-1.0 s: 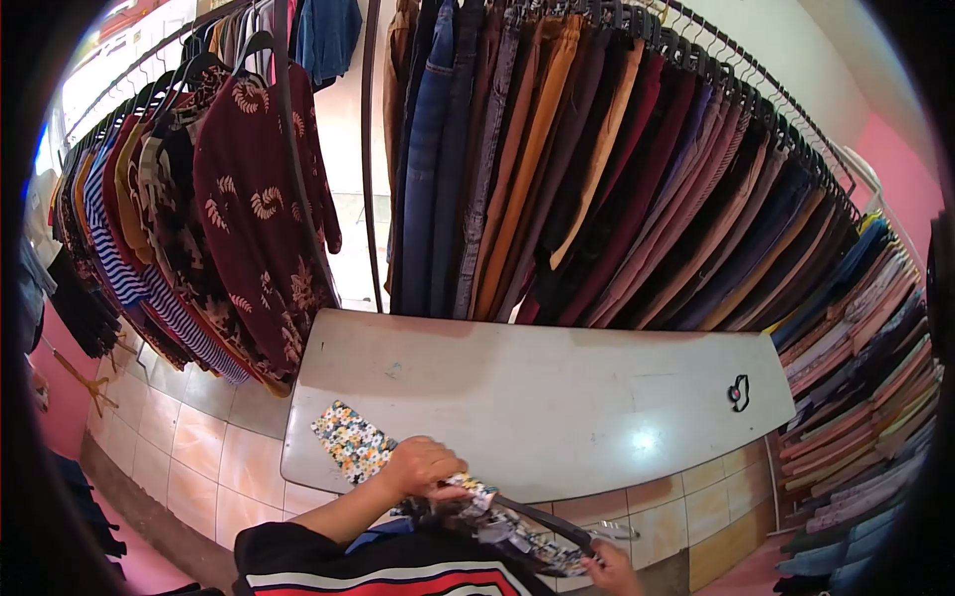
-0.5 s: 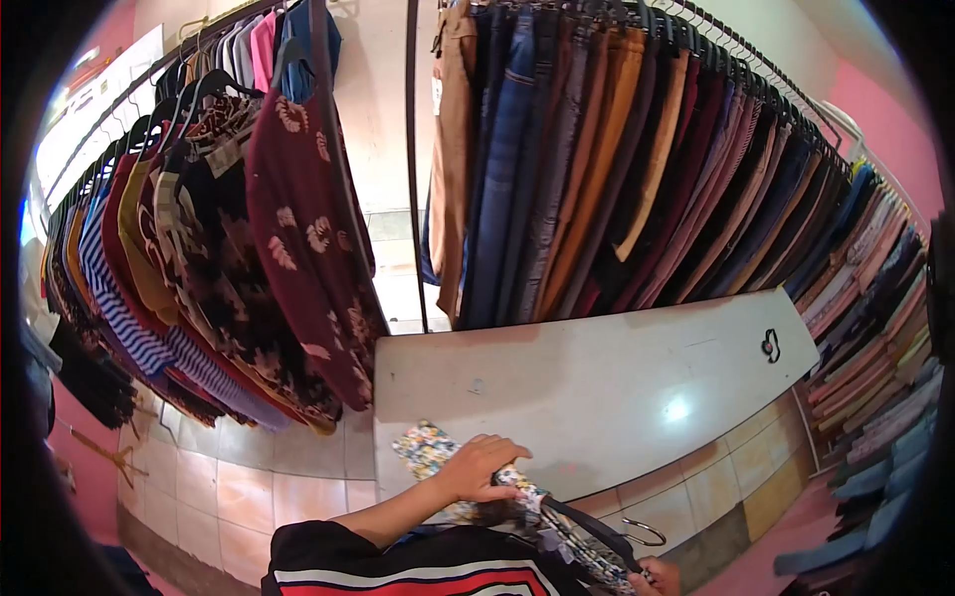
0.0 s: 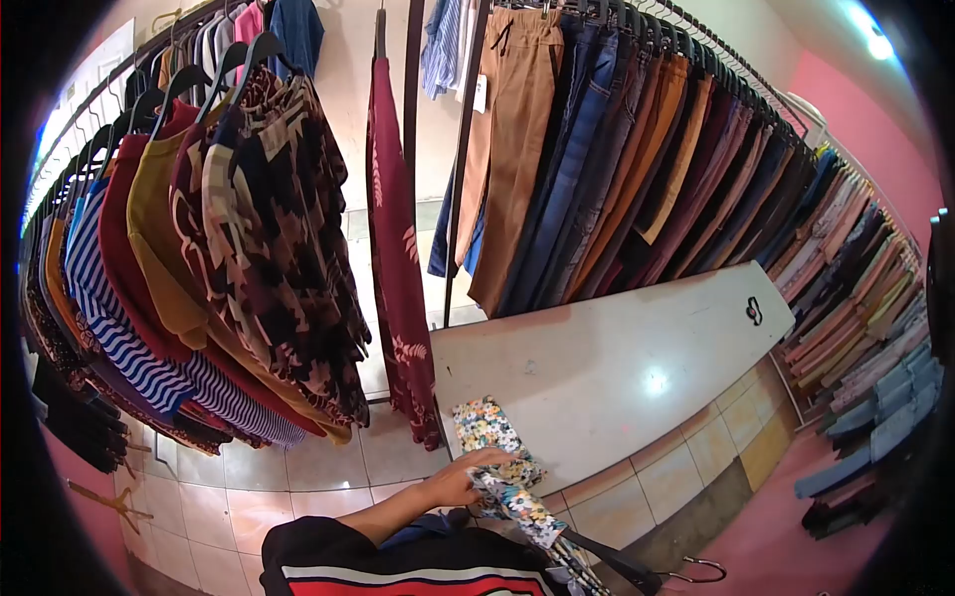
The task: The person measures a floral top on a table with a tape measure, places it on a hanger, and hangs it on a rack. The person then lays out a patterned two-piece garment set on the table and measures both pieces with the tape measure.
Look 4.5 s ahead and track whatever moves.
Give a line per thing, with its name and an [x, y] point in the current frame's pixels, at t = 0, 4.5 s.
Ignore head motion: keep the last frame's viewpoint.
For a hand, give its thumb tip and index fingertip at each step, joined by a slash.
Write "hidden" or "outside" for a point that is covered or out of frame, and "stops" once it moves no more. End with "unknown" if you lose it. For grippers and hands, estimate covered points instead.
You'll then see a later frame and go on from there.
multicolored floral top: [510, 484] [349, 258]
black hanger of the floral top: [627, 568] [365, 31]
navy geometric patterned top: [246, 253] [415, 524]
navy geometric patterned pants: [301, 238] [479, 580]
black hanger of the patterned set: [264, 48] [454, 588]
left hand: [482, 493]/[510, 472] [302, 461]/[305, 453]

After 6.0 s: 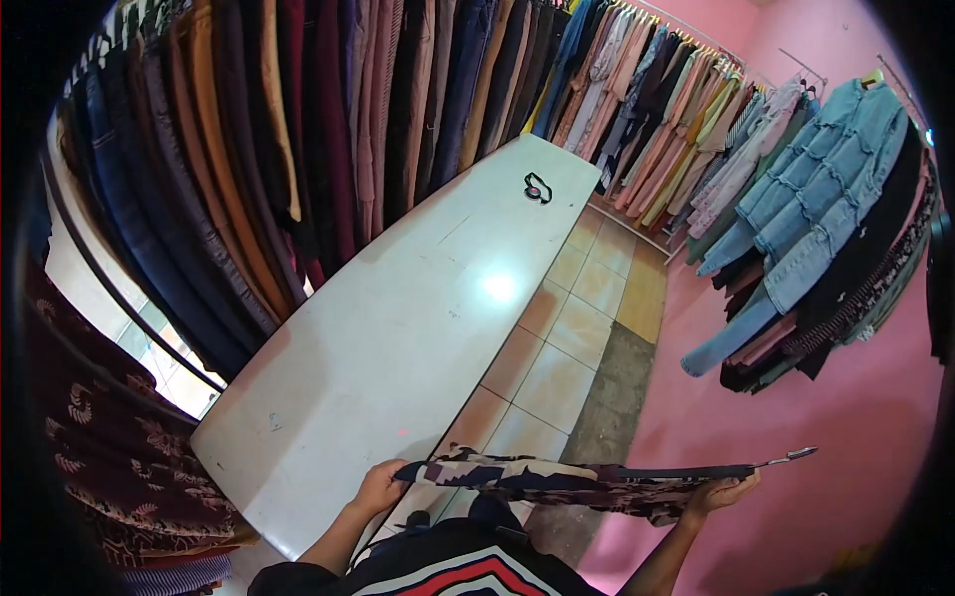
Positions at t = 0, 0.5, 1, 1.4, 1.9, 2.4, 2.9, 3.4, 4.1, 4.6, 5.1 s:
navy geometric patterned top: [522, 483] [614, 334] [546, 234] [505, 246] [515, 241] [567, 189] [614, 187] [636, 206] [628, 222] [618, 230] [561, 229]
navy geometric patterned pants: [612, 492] [644, 325] [497, 205] [445, 203] [453, 184] [528, 159] [586, 194] [609, 234] [595, 262] [602, 271] [540, 320]
black hanger of the patterned set: [713, 472] [649, 276] [443, 172] [415, 149] [428, 119] [441, 130] [488, 216] [542, 236] [584, 225] [586, 239] [577, 226]
left hand: [405, 480]/[414, 469] [553, 326]/[545, 296] [472, 239]/[468, 243] [475, 210]/[467, 213] [539, 201]/[529, 209] [547, 209]/[536, 211] [563, 255]/[553, 267] [557, 276]/[552, 277] [607, 243]/[606, 238] [589, 227]/[583, 232] [514, 225]/[489, 212]
right hand: [738, 476]/[742, 466] [666, 286]/[671, 282] [611, 230]/[615, 231] [549, 290]/[536, 304] [553, 293]/[537, 316] [600, 228]/[583, 227] [624, 176]/[610, 171] [637, 189]/[625, 184] [615, 226]/[613, 220] [615, 248]/[610, 239] [599, 262]/[594, 254]

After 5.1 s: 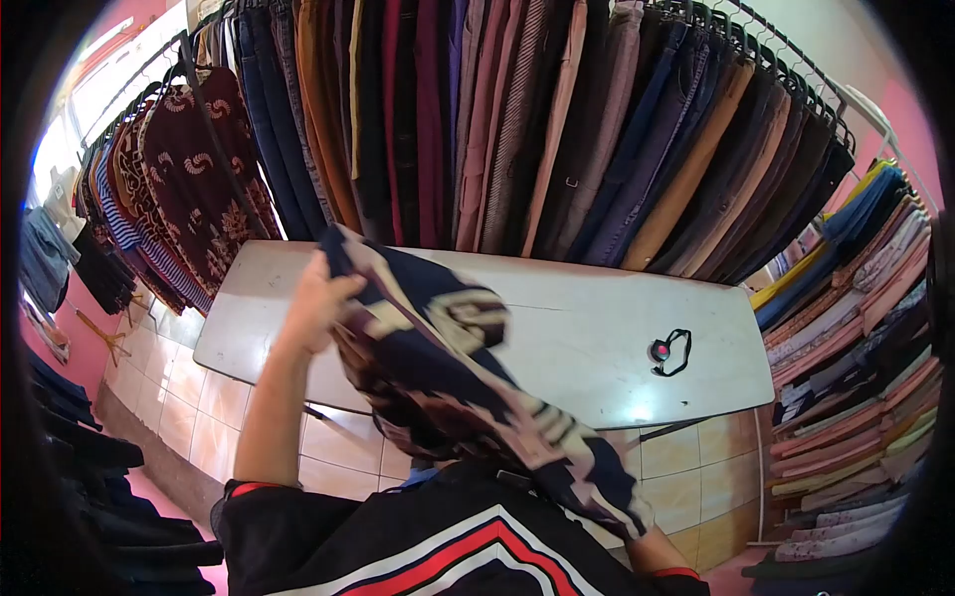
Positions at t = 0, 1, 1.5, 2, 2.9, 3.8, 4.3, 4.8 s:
navy geometric patterned top: [455, 358] [288, 305] [303, 288] [312, 294] stops
navy geometric patterned pants: [418, 425] [512, 405] [517, 406] [514, 377] [528, 355] stops
black hanger of the patterned set: [515, 391] [576, 370] [591, 361] [591, 288] [536, 260] stops
left hand: [360, 279]/[352, 245] [310, 347]/[295, 318] [303, 284]/[304, 272] [442, 365]/[441, 344] [432, 346]/[428, 348] [495, 317]/[474, 289] [494, 320]/[472, 287] [463, 340]/[445, 314]
right hand: [569, 471]/[574, 458] [593, 438]/[605, 428] [613, 436]/[625, 424] [627, 338]/[638, 327] [571, 270]/[578, 261] [581, 322]/[591, 299] [593, 355]/[607, 333] [602, 348]/[615, 325]

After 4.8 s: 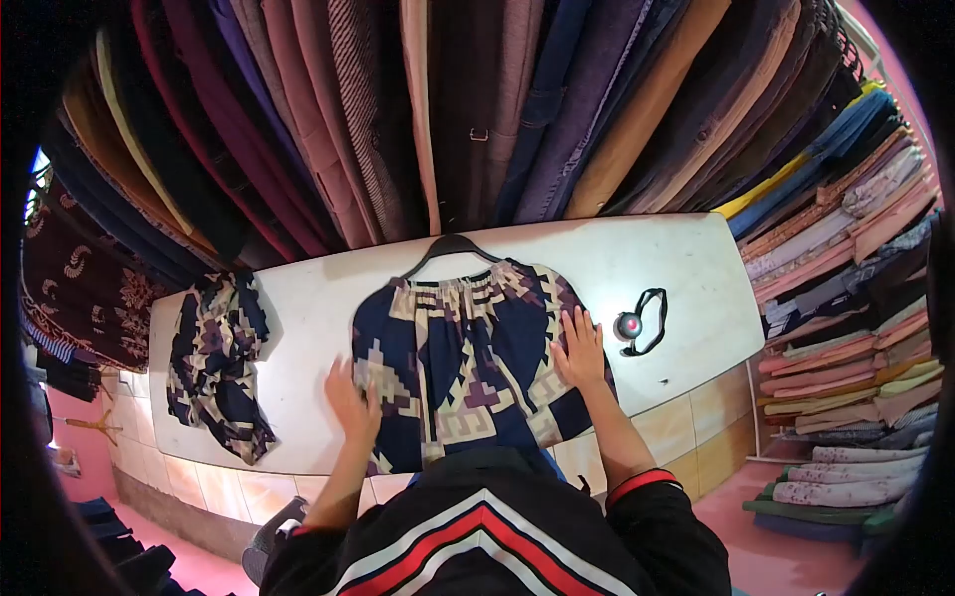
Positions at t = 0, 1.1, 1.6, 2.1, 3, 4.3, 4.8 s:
round retractable tape measure with black strap: [628, 325] [628, 325] [633, 325] [700, 338] [466, 349] [527, 254] [523, 308]
left hand: [378, 385]/[347, 361] [397, 352]/[373, 315] [396, 352]/[371, 315] [392, 373]/[370, 339] [448, 352]/[455, 350] [383, 291]/[377, 292] [390, 334]/[384, 333]
right hand: [554, 344]/[567, 312] [528, 320]/[542, 288] [626, 324]/[646, 313] [686, 333]/[699, 328] [452, 354]/[454, 339] [520, 258]/[521, 255] [513, 312]/[513, 307]

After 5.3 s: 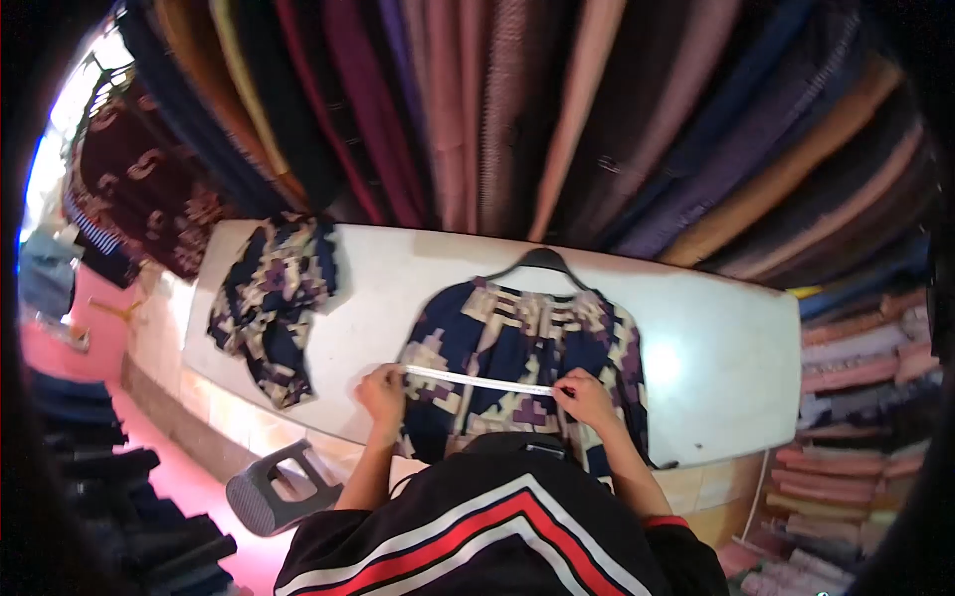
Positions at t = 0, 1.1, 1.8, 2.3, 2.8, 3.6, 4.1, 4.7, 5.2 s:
navy geometric patterned pants: [519, 375] [519, 375] [523, 383] [511, 353] [520, 346] [535, 362] [528, 367] [532, 364] [524, 359]
black hanger of the patterned set: [542, 259] [542, 259] [542, 259] [538, 236] stops
round retractable tape measure with black strap: [566, 392] [660, 378] [710, 358] stops
left hand: [397, 372]/[396, 369] [390, 362]/[388, 362] [451, 400]/[428, 365] [444, 320]/[418, 293] [447, 315]/[426, 288] [507, 433]/[507, 426] [518, 441]/[511, 437] [527, 456]/[516, 433] [529, 461]/[524, 443]
right hand: [555, 393]/[557, 389] [652, 378]/[656, 375] [602, 408]/[625, 379] [602, 323]/[607, 297] [602, 300]/[608, 274] [670, 383]/[684, 370] [645, 449]/[643, 450] [660, 464]/[664, 459] [713, 367]/[722, 353]

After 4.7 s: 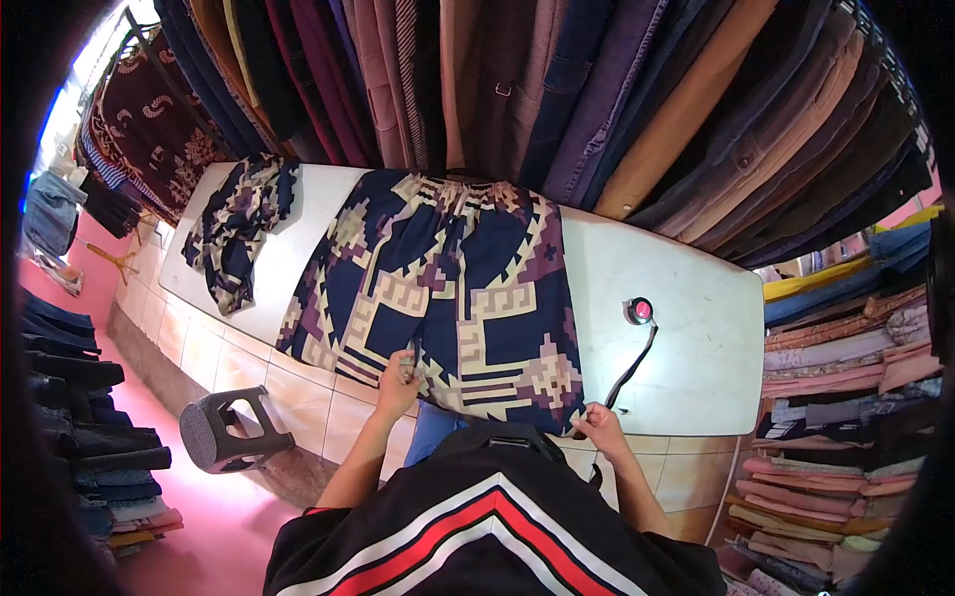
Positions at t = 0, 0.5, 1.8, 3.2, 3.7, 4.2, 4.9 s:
round retractable tape measure with black strap: [639, 310] [639, 310] [503, 374] [524, 357] [585, 343] [592, 342] [738, 283]
left hand: [422, 379]/[413, 353] [422, 384]/[417, 361] [428, 377]/[427, 378] [423, 360]/[402, 352] [423, 358]/[400, 347] stops
right hand: [573, 421]/[579, 417] [642, 320]/[653, 306] [498, 385]/[492, 371] [507, 363]/[517, 354] [574, 346]/[579, 342] [581, 344]/[586, 340] [729, 262]/[734, 252]

